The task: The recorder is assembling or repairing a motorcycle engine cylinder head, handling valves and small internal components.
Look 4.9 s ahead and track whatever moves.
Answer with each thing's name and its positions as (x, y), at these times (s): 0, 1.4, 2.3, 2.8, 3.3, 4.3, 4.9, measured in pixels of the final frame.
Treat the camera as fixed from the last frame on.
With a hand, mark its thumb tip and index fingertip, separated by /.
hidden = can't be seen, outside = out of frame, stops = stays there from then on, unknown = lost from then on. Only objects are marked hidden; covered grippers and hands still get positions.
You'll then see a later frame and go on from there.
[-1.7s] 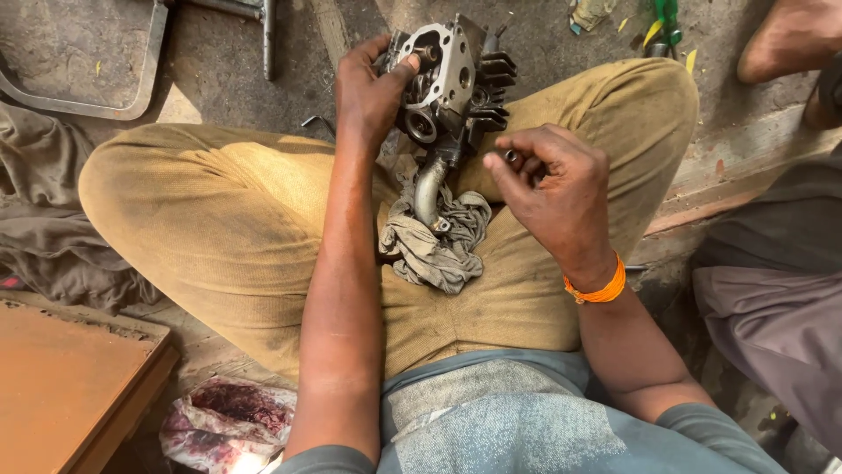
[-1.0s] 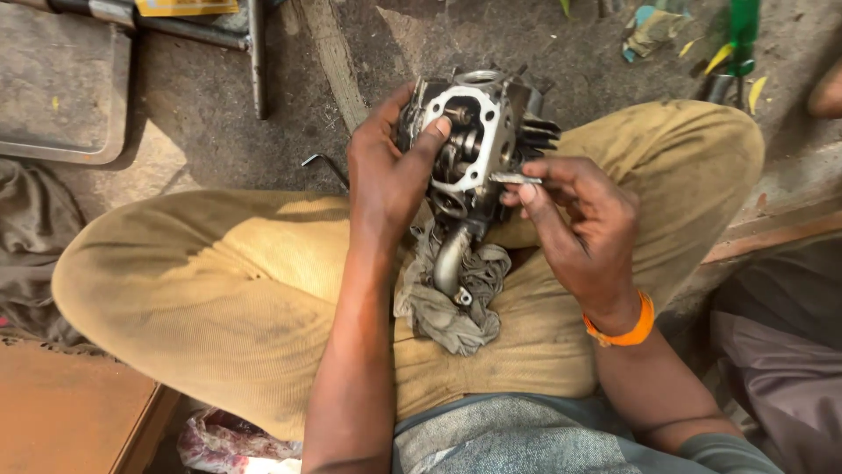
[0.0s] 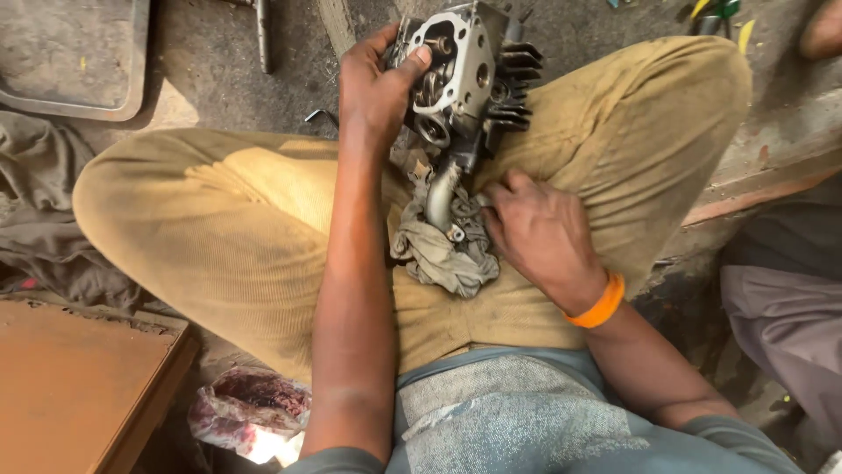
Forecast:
motorcycle cylinder head with intake pipe: (460, 82) (449, 44) (433, 28) (442, 43) (449, 82) (451, 57) (458, 68)
light grey cleaning rag: (445, 250) (510, 322) (482, 263) (491, 269) (545, 266) (453, 201) (453, 201)
left hand: (425, 52)/(400, 19) (397, 29)/(391, 29) (389, 34)/(400, 40) (392, 43)/(395, 44) (404, 49)/(398, 38) (399, 38)/(387, 34) (414, 39)/(399, 24)
right hand: (490, 209)/(497, 202) outside (457, 203)/(486, 173) (444, 227)/(432, 218) (710, 247)/(720, 222) (471, 225)/(485, 220) (568, 95)/(579, 80)

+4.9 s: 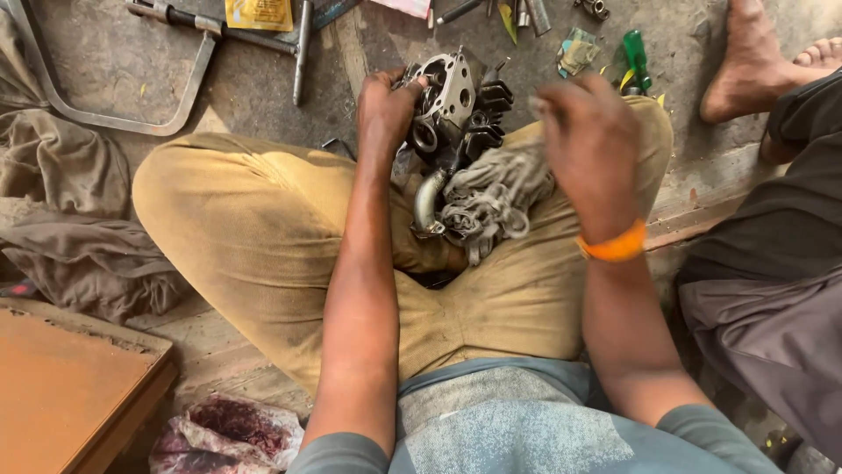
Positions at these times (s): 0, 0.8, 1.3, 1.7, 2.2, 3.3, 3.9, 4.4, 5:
left hand: (422, 82)/(409, 75) (424, 80)/(403, 60) (426, 77)/(405, 57) (428, 80)/(405, 57) (427, 82)/(407, 54) (433, 81)/(416, 74) (432, 83)/(412, 59) stops
right hand: (545, 105)/(552, 95) (462, 119)/(466, 108) (464, 120)/(467, 108) (467, 128)/(468, 115) (469, 129)/(474, 130) (465, 131)/(462, 121) (471, 121)/(488, 138) (479, 152)/(486, 143) (596, 268)/(598, 265)

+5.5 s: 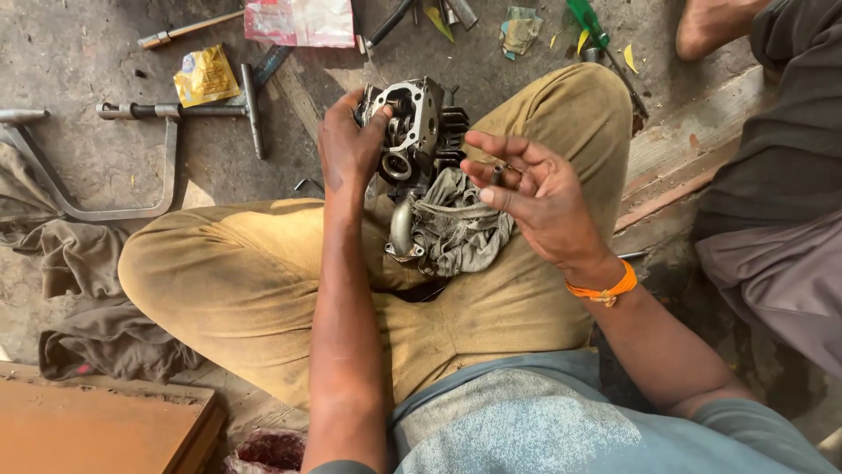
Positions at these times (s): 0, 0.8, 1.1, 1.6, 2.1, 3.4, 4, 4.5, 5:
motorcycle cylinder head with intake pipe: (414, 128) (412, 128) (413, 129) (399, 145) (380, 134) (383, 144) stops
short steel rocker shaft pin: (499, 174) (435, 143) (431, 140) (427, 148) (430, 152) (423, 158) stops
left hand: (388, 108)/(362, 87) (388, 112)/(362, 91) (387, 110)/(365, 89) (377, 129)/(346, 116) (364, 131)/(338, 92) (371, 145)/(370, 145) (390, 195)/(369, 138) (387, 191)/(372, 139) (383, 188)/(369, 136)
right hand: (489, 193)/(484, 146) (448, 148)/(447, 133) (444, 144)/(443, 132) (433, 150)/(431, 140) (433, 152)/(430, 144) (427, 162)/(428, 148) (431, 168)/(430, 152) (433, 164)/(433, 149) (428, 167)/(427, 159)

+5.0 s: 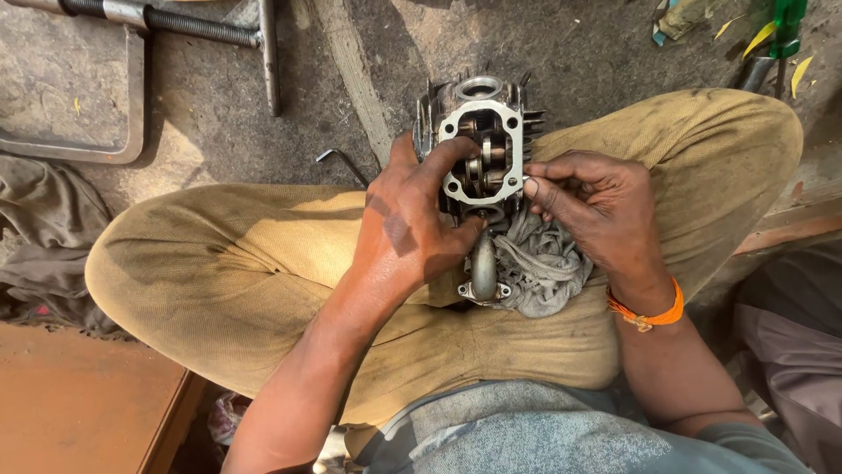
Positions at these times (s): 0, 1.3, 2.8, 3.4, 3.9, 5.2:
motorcycle cylinder head with intake pipe: (482, 155) (494, 158) (452, 93) (449, 97) (451, 105) (491, 117)
green-handled screwdriver: (787, 37) (787, 37) (750, 202) (721, 196) (707, 183) outside
left hand: (473, 219)/(469, 140) (493, 176)/(478, 115) (420, 95)/(392, 63) (418, 98)/(386, 65) (427, 107)/(397, 73) (441, 78)/(416, 107)
right hand: (533, 186)/(533, 171) (841, 3)/outside (661, 218)/(649, 200) (650, 223)/(644, 203) (641, 220)/(640, 201) (613, 33)/(636, 19)

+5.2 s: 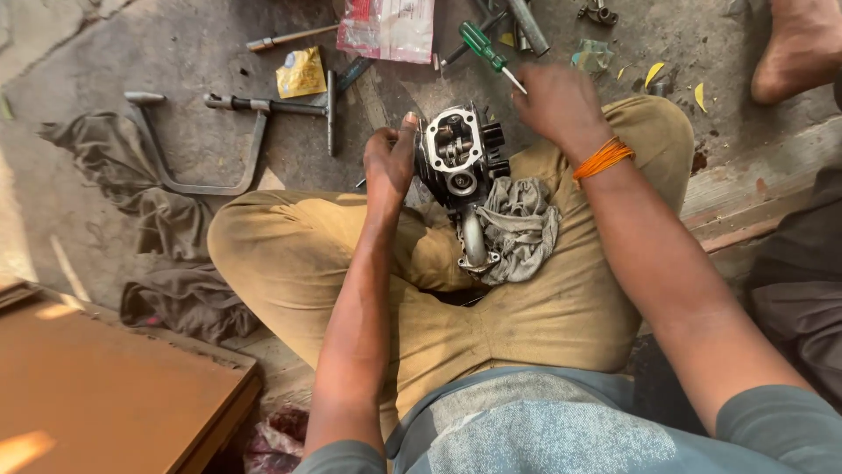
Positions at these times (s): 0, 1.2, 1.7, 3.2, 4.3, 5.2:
light grey cleaning rag: (517, 229) (517, 229) (517, 229) (533, 270) (523, 237) (510, 210)
green-handled screwdriver: (495, 61) (479, 71) stops
small metal rocker arm: (597, 13) (597, 13) (597, 13) (632, 68) hidden hidden
left hand: (412, 116)/(409, 144) (426, 114)/(399, 112) (348, 95)/(326, 74) (523, 264)/(529, 251) (473, 230)/(465, 201) (489, 224)/(501, 176)
right hand: (517, 93)/(530, 86) (506, 119)/(519, 113) outside (620, 86)/(622, 85) (551, 224)/(545, 214) (506, 256)/(502, 215)

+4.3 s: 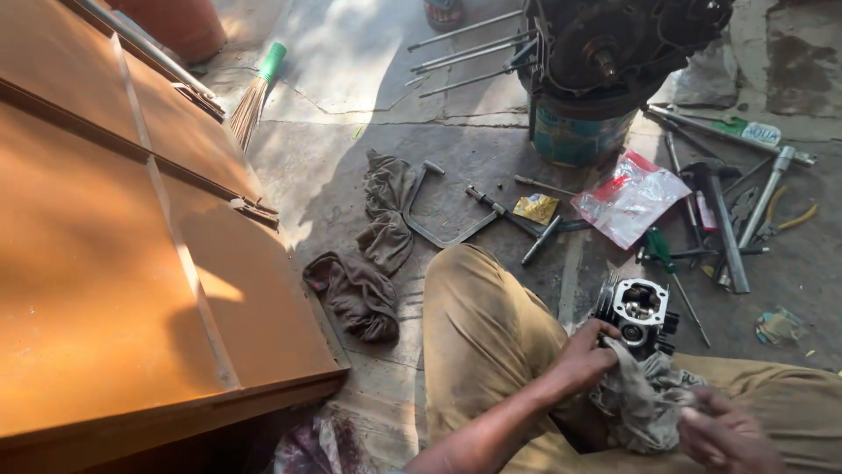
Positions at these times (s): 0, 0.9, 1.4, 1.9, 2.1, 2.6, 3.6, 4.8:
light grey cleaning rag: (645, 395) (656, 358) (649, 376) (643, 379) (649, 377) (649, 375) (641, 383) (672, 372)
left hand: (612, 355)/(616, 334) (649, 348)/(673, 327) (667, 388)/(671, 365) (640, 365)/(648, 359) (640, 361)/(654, 349) (659, 378)/(649, 359) (649, 361)/(639, 369) (660, 374)/(645, 391)
right hand: (665, 413)/(661, 403) (646, 382)/(660, 352) (675, 365)/(658, 362) (677, 363)/(660, 360) (686, 364)/(678, 351) (676, 362)/(664, 359) (680, 356)/(658, 359) (726, 360)/(709, 354)

